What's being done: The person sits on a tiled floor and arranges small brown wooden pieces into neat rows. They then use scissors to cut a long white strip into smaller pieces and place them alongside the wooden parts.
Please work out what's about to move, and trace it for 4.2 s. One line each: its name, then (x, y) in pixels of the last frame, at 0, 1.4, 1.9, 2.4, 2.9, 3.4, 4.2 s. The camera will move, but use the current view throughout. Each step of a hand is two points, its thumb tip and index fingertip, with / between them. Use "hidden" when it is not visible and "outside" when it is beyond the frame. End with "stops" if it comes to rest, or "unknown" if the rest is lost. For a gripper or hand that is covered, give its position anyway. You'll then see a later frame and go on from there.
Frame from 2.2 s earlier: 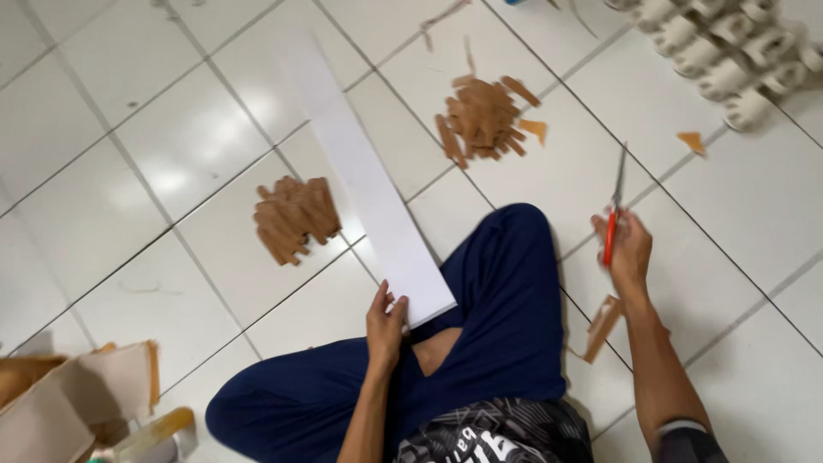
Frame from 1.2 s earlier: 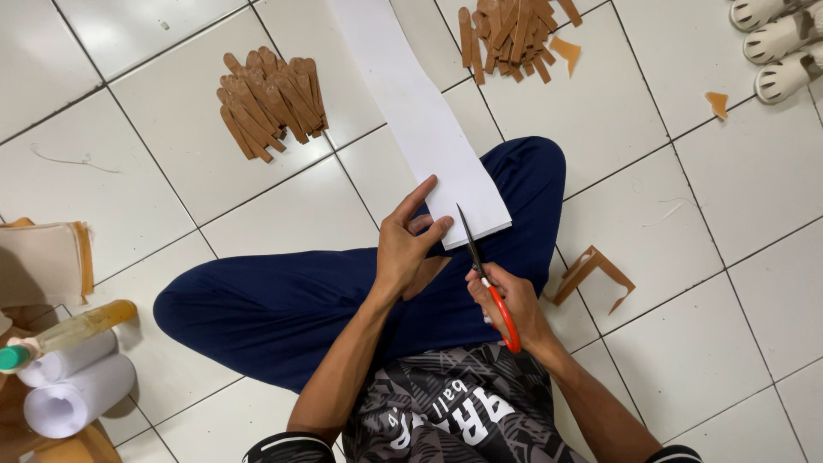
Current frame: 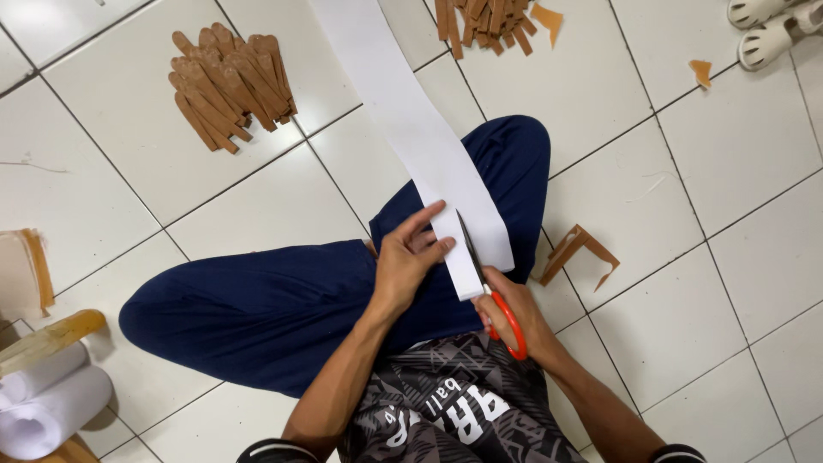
red-handled scissors: (487, 288) (510, 286) (542, 262) (522, 283) (522, 263) (517, 246) (502, 215)
long white strip: (418, 135) (445, 155) (471, 137) (475, 181) (480, 171) (481, 156) (464, 124)
left hand: (451, 243)/(443, 204) (477, 244)/(456, 197) (496, 210)/(474, 159) (484, 227)/(465, 184) (479, 203)/(462, 158) (469, 184)/(449, 129) (464, 168)/(443, 99)
right hand: (479, 298)/(472, 295) (495, 293)/(495, 281) (528, 264)/(526, 258) (512, 290)/(511, 283) (511, 266)/(510, 264) (502, 246)/(499, 244) (480, 218)/(479, 221)

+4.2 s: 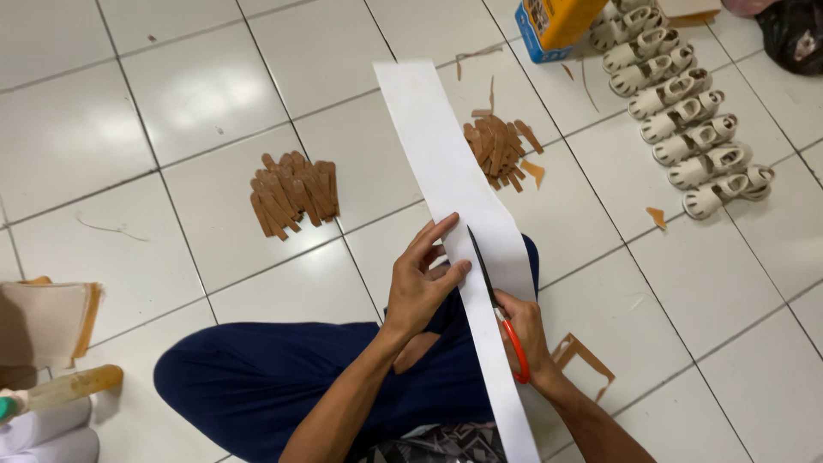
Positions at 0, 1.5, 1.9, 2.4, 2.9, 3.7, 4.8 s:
red-handled scissors: (498, 309) (428, 267) (429, 280) (409, 257) (411, 258) (422, 239) (520, 347)
long white strip: (469, 231) (402, 233) (385, 228) (389, 268) (386, 266) (406, 290) (457, 280)
left hand: (468, 262)/(455, 215) (391, 233)/(374, 183) (356, 200)/(338, 151) (365, 232)/(330, 174) (356, 199)/(329, 148) (393, 232)/(373, 177) (423, 241)/(409, 225)
right hand: (480, 308)/(479, 313) (408, 266)/(404, 262) (395, 270)/(390, 259) (396, 255)/(385, 247) (390, 253)/(392, 256) (400, 236)/(398, 242) (498, 354)/(522, 339)

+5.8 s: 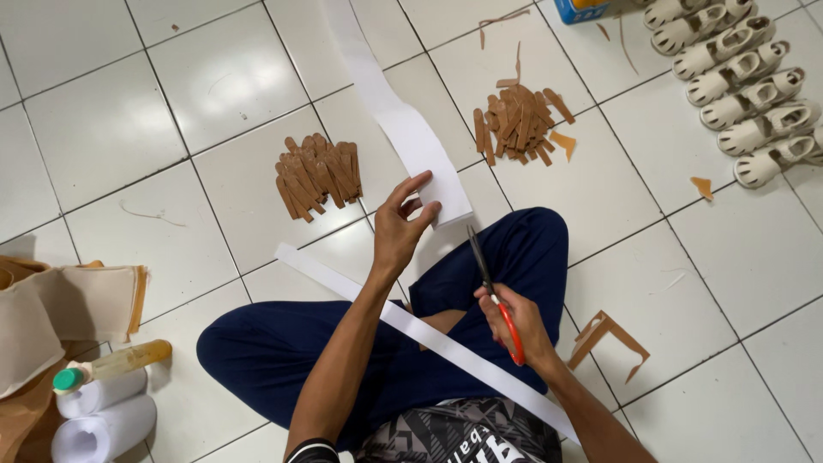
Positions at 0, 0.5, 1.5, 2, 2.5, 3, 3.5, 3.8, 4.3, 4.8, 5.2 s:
red-handled scissors: (494, 296) (481, 288) (482, 296) (487, 294) (504, 295) (527, 296) (530, 287) (527, 292) (538, 284) (554, 287) (563, 278)
long white strip: (405, 126) (405, 150) (415, 156) (423, 170) (448, 180) (481, 193) (491, 199) (490, 213) (508, 230) (521, 236) (536, 240)
left hand: (438, 205)/(428, 174) (447, 233)/(436, 197) (441, 229)/(433, 195) (458, 251)/(445, 209) (474, 253)/(462, 211) (498, 252)/(484, 206) (501, 240)/(485, 192) (490, 223)/(470, 173) (501, 222)/(484, 170) (521, 236)/(508, 183) (527, 221)/(511, 159)
right hand: (481, 297)/(476, 297) (463, 287)/(459, 283) (478, 303)/(464, 289) (478, 298)/(472, 301) (483, 301)/(484, 292) (512, 296)/(506, 288) (511, 289)/(506, 282) (509, 290)/(511, 297) (520, 278)/(526, 294) (532, 285)/(530, 278) (543, 281)/(542, 260)

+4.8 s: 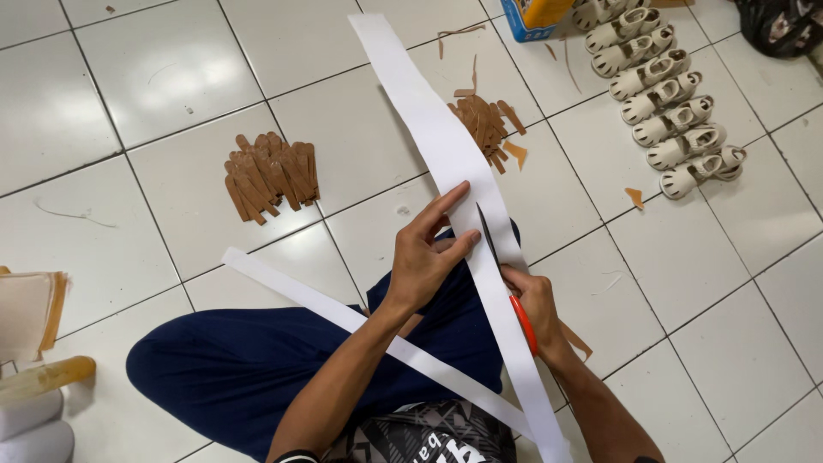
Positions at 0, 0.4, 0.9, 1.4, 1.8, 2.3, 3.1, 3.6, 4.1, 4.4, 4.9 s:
red-handled scissors: (508, 288) (516, 279) (506, 284) (498, 281) (494, 277) (493, 257) (479, 243) (474, 240) (469, 230) (459, 235) (459, 230)
long white strip: (478, 238) (492, 241) (480, 243) (470, 243) (469, 241) (466, 216) (448, 211) (448, 222) (444, 232) (434, 233) (442, 257)
left hand: (478, 237)/(467, 186) (484, 224)/(469, 163) (472, 212)/(455, 156) (462, 204)/(445, 148) (466, 222)/(450, 166) (463, 209)/(447, 153) (437, 162)/(413, 96) (441, 181)/(425, 114) (439, 181)/(424, 115) (406, 129)/(391, 68) (425, 184)/(410, 119)
right hand: (488, 286)/(485, 279) (498, 282)/(497, 262) (487, 283)/(488, 281) (478, 280)/(479, 278) (479, 274)/(472, 266) (471, 254)/(464, 251) (456, 241)/(454, 238) (455, 235)/(449, 234) (447, 227)/(453, 238) (444, 236)/(425, 227) (435, 231)/(429, 217)

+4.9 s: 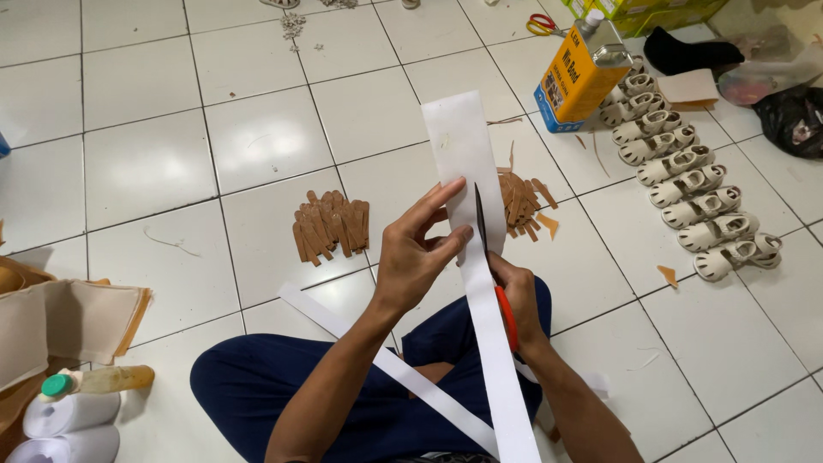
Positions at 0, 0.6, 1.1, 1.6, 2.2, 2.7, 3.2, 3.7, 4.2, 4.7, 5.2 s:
red-handled scissors: (495, 280) (491, 271) (494, 266) (471, 281) (502, 335) (464, 401) (446, 268) (554, 274) (542, 336) stops
long white strip: (481, 296) (483, 305) (482, 316) (466, 329) (392, 351) (412, 360) (383, 292) (353, 286) (334, 284) (301, 292) (308, 284)
narrow white strip: (405, 374) (405, 374) (405, 374) (405, 374) (418, 390) (386, 367) (349, 296) (343, 296) (336, 311) stops
narrow white strip: hidden hidden hidden hidden (417, 326) (440, 333) (409, 282) (381, 288) stops
left hand: (470, 235)/(462, 184) (471, 226)/(465, 176) (475, 235)/(470, 189) (459, 236)/(456, 228) (225, 256)/(219, 259) (369, 360)/(372, 325) (351, 304)/(324, 291) (328, 301)/(321, 291) (293, 297)/(298, 278) (274, 300)/(268, 287) (293, 288)/(291, 278)
right hand: (474, 279)/(469, 268) (474, 269)/(466, 265) (470, 265)/(469, 262) (460, 283)/(456, 291) (488, 344)/(498, 349) (457, 431)/(468, 389) (452, 287)/(451, 260) (543, 283)/(564, 277) (540, 293)/(558, 283) (383, 271)/(395, 249) (348, 231)/(353, 219)

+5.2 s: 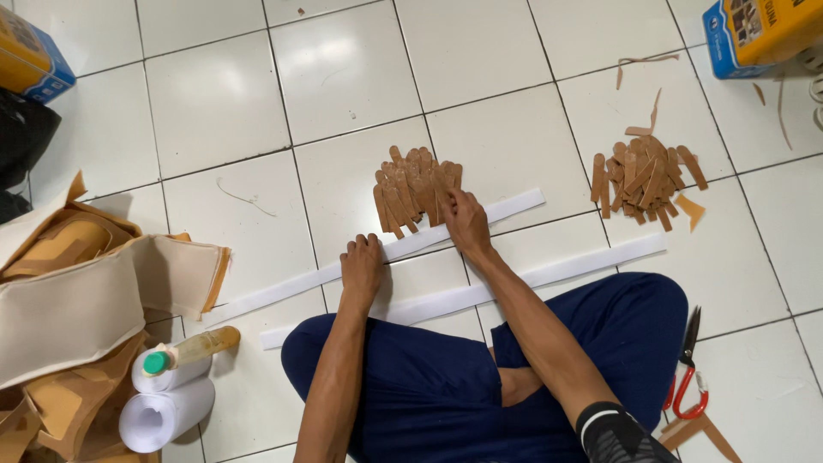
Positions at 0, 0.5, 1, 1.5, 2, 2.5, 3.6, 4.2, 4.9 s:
long white strip: (388, 251) (386, 255) (383, 256) (386, 258) (380, 262) (392, 255) (410, 249) (394, 231) (375, 260)
glue bottle with green cap: (193, 350) (193, 350) (193, 350) (193, 350) (193, 350) (191, 346) (198, 431) stops
small flat brown piece: (444, 195) (503, 201) (562, 206) (533, 190) (584, 194) (517, 233) (516, 236) (486, 225) (527, 210)
left hand: (374, 256)/(372, 244) (385, 258)/(381, 247) (385, 266)/(378, 247) (378, 261)/(380, 249) (382, 270)/(379, 250) (261, 304)/(234, 288) (321, 283)/(304, 266) (387, 233)/(380, 211) (459, 240)/(458, 221)
right hand: (441, 200)/(447, 185) (495, 228)/(514, 226) (549, 209)/(554, 214) (515, 202)/(527, 193) (570, 196)/(571, 211) (525, 237)/(512, 226) (523, 230)/(516, 204) (492, 218)/(480, 189) (516, 212)/(526, 205)

